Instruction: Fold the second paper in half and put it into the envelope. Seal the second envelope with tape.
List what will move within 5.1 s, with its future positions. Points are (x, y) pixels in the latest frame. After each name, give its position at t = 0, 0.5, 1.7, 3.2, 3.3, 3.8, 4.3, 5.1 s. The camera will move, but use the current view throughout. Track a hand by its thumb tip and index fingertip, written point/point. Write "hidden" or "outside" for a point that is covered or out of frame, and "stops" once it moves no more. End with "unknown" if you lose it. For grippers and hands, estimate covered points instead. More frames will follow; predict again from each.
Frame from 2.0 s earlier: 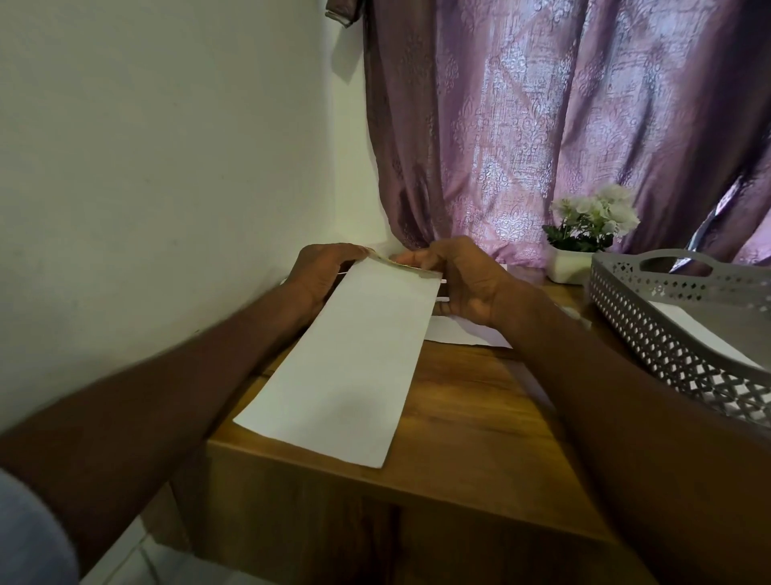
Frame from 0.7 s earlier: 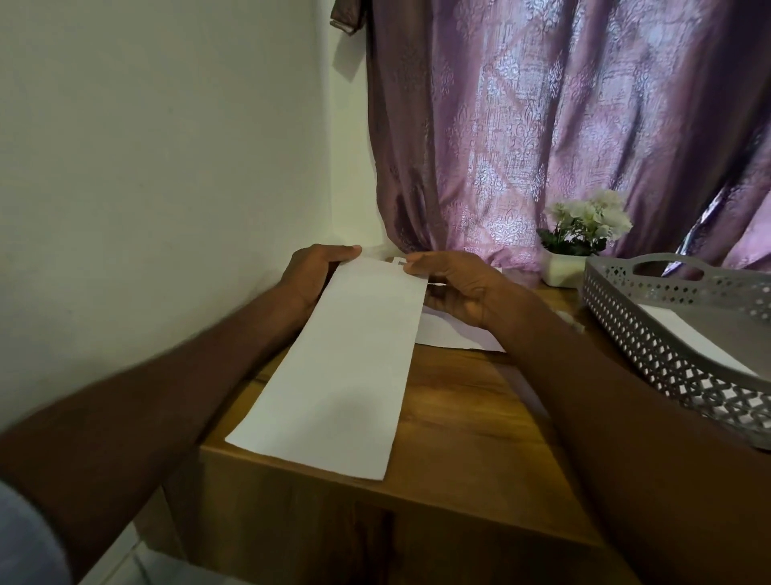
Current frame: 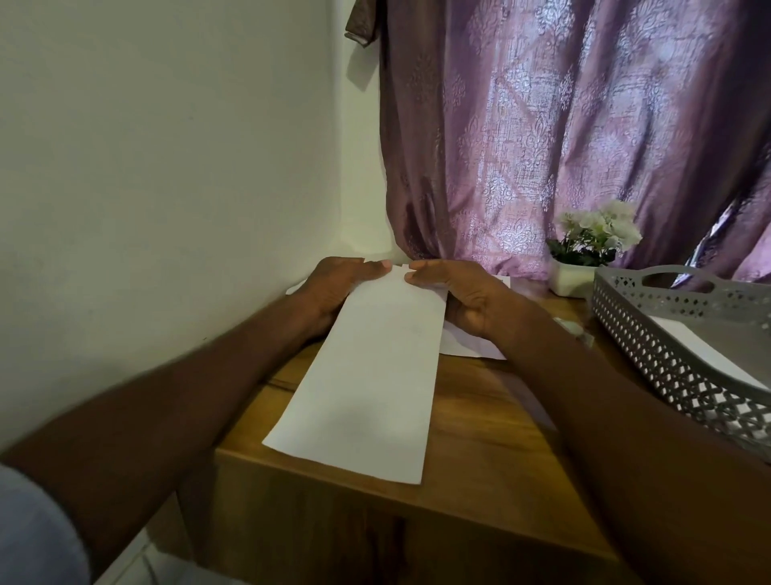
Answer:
white envelope: (376, 362) (384, 354) (393, 359) (364, 342) (352, 370) (361, 394) (372, 391) (385, 397)
left hand: (392, 265)/(387, 276) (378, 258)/(372, 270) (385, 264)/(379, 278) (275, 337)/(280, 328) (257, 359)/(278, 355) (333, 377)/(327, 349) (330, 379)/(321, 342) (327, 380)/(328, 341)
right hand: (405, 282)/(405, 270) (429, 270)/(427, 270) (414, 275)/(413, 269) (434, 352)/(420, 339) (412, 405)/(410, 390) (351, 384)/(362, 367) (392, 397)/(404, 358) (442, 397)/(467, 346)

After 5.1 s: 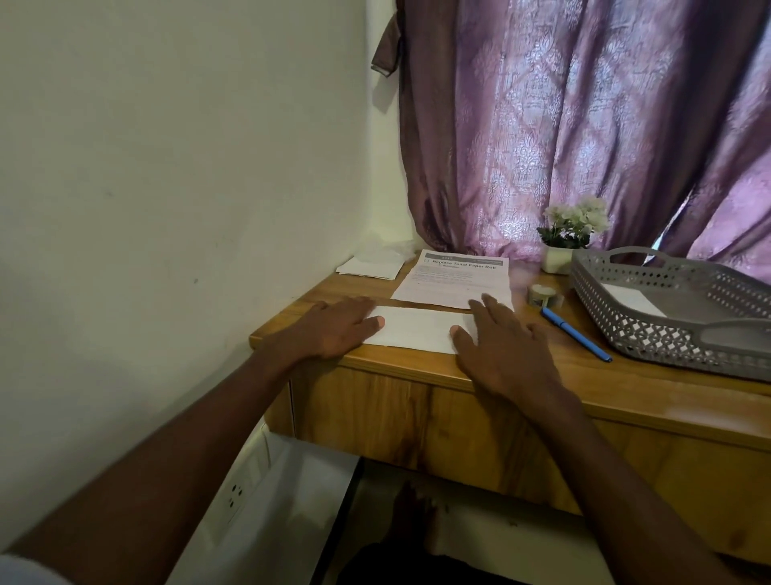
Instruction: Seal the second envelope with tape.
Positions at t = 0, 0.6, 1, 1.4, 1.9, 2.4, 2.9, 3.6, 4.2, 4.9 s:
small roll of stamp tape: (543, 296) (543, 296) (543, 296) (517, 279) (489, 260) (463, 243) (463, 244) (463, 251) (477, 263) hidden
left hand: (380, 318)/(376, 298) (372, 315)/(378, 302) (366, 309)/(373, 300) (425, 264)/(432, 261) (437, 266)/(445, 272) (433, 239)/(441, 254) (450, 233)/(467, 249) (462, 247)/(461, 238) (447, 243)/(450, 245) (451, 250)/(451, 253)
right hand: (454, 323)/(470, 297) (460, 330)/(476, 326) (479, 311)/(480, 297) (501, 279)/(528, 268) (521, 292)/(529, 279) (467, 254)/(467, 226) (466, 251)/(473, 210) (459, 248)/(462, 234) (476, 247)/(474, 253) (494, 250)/(498, 256)

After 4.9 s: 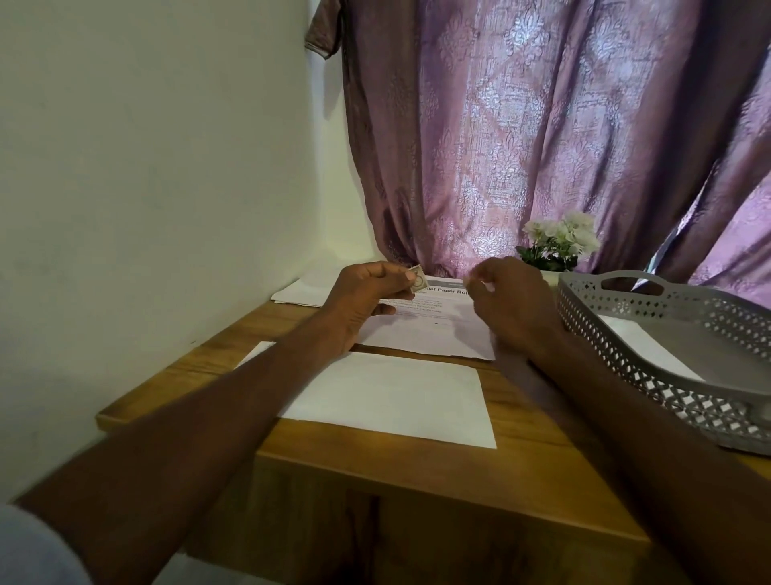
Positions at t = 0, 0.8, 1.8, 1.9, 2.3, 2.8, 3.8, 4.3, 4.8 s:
small square stamp: (416, 279) (425, 274) (427, 280) (426, 281) (424, 284) (423, 284) (410, 270) (430, 296) (445, 306)
left hand: (413, 277)/(414, 279) (419, 276)/(424, 274) (417, 269)/(423, 271) (418, 275)/(422, 274) (414, 280)/(417, 281) (412, 275)/(418, 280) (399, 269)/(403, 271) (420, 288)/(422, 287) (412, 284)/(409, 285)
right hand: (468, 277)/(473, 283) (429, 277)/(429, 275) (429, 279)/(431, 281) (427, 283)/(428, 284) (427, 287)/(428, 288) (426, 284)/(426, 287) (435, 261)/(437, 284) (430, 295)/(430, 276) (443, 297)/(442, 296)

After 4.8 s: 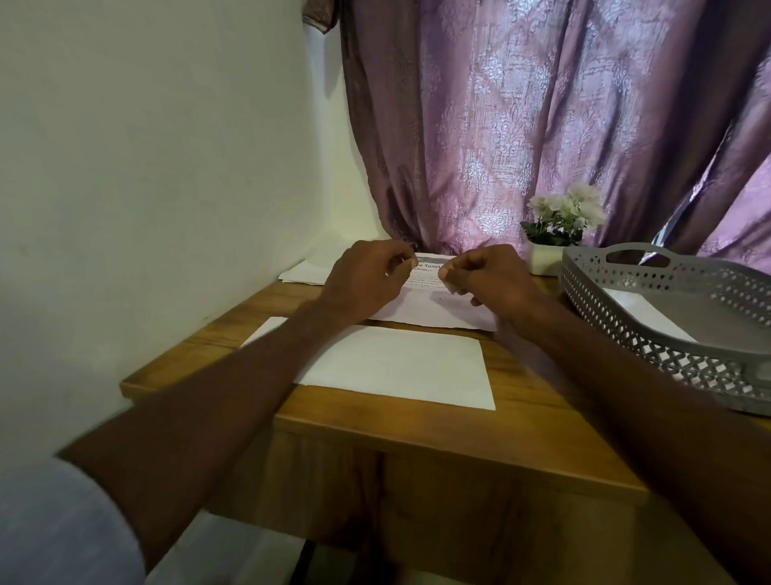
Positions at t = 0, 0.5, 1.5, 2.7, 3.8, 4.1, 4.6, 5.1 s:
small square stamp: (448, 280) (449, 265) (470, 383) stops
left hand: (415, 259)/(412, 260) (454, 327)/(455, 318) (449, 344)/(448, 335) (474, 369)/(456, 346) (462, 369)/(450, 349) (462, 365)/(448, 350) (463, 367)/(451, 349) (451, 346)/(451, 344)
right hand: (445, 271)/(445, 270) (447, 263)/(446, 267) (469, 383)/(468, 370) (458, 386)/(486, 360) (461, 363)/(482, 368) (470, 366)/(482, 370) (464, 393)/(477, 374) (451, 360)/(489, 378)

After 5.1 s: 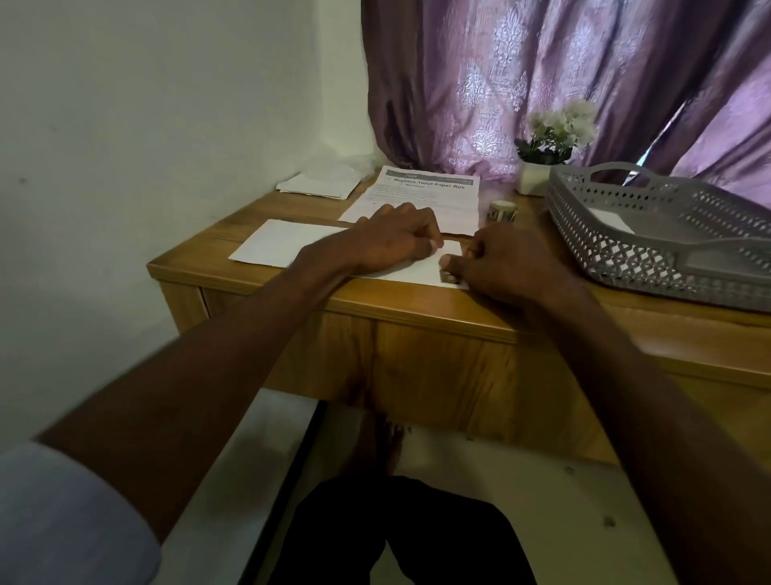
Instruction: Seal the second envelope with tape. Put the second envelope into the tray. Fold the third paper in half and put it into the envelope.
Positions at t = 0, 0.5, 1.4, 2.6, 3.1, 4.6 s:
white envelope: (316, 239) (316, 239) (355, 252) (558, 63) (648, 178) (619, 225)
small square stamp: (449, 276) (449, 276) hidden (573, 178) (626, 249) hidden
left hand: (438, 244)/(438, 244) (430, 185)/(410, 205) (282, 229)/(241, 223) (436, 19)/(434, 2) (561, 99)/(547, 105) (447, 149)/(447, 144)
right hand: (438, 255)/(469, 272) (454, 246)/(468, 245) (441, 246)/(461, 243) (627, 47)/(620, 44) (700, 188)/(699, 185) (493, 131)/(496, 151)

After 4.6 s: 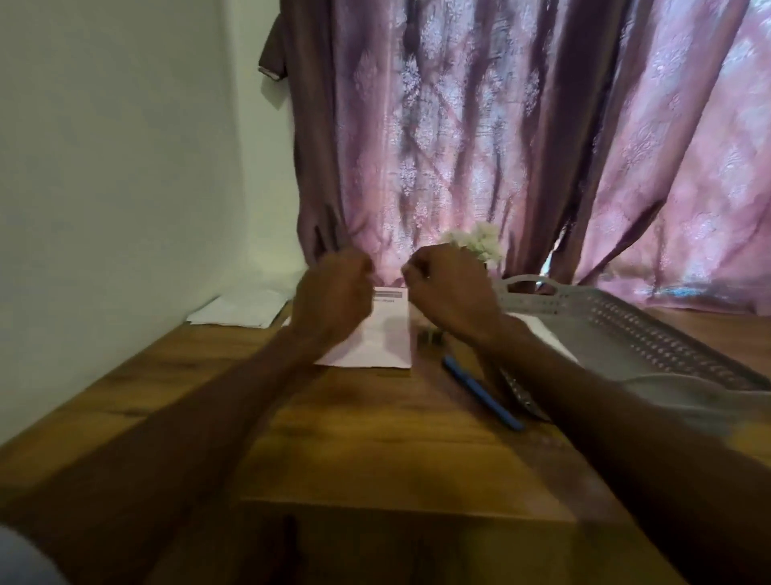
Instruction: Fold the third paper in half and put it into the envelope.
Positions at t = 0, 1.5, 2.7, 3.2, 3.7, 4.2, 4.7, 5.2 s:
printed paper sheet: (377, 332) (333, 326) (328, 305) (322, 319) (328, 322) (327, 334) (331, 332) (325, 336)
left hand: (370, 280)/(369, 274) (302, 300)/(289, 301) (266, 280)/(275, 271) (262, 274)/(268, 280) (261, 281)/(258, 282) (244, 280)/(257, 278) (271, 274)/(269, 284) (251, 261)/(253, 282)
right hand: (410, 267)/(416, 283) (337, 340)/(354, 340) (373, 265)/(406, 261) (368, 282)/(374, 275) (380, 285)/(374, 275) (374, 285)/(373, 279) (370, 280)/(374, 265) (359, 286)/(362, 280)

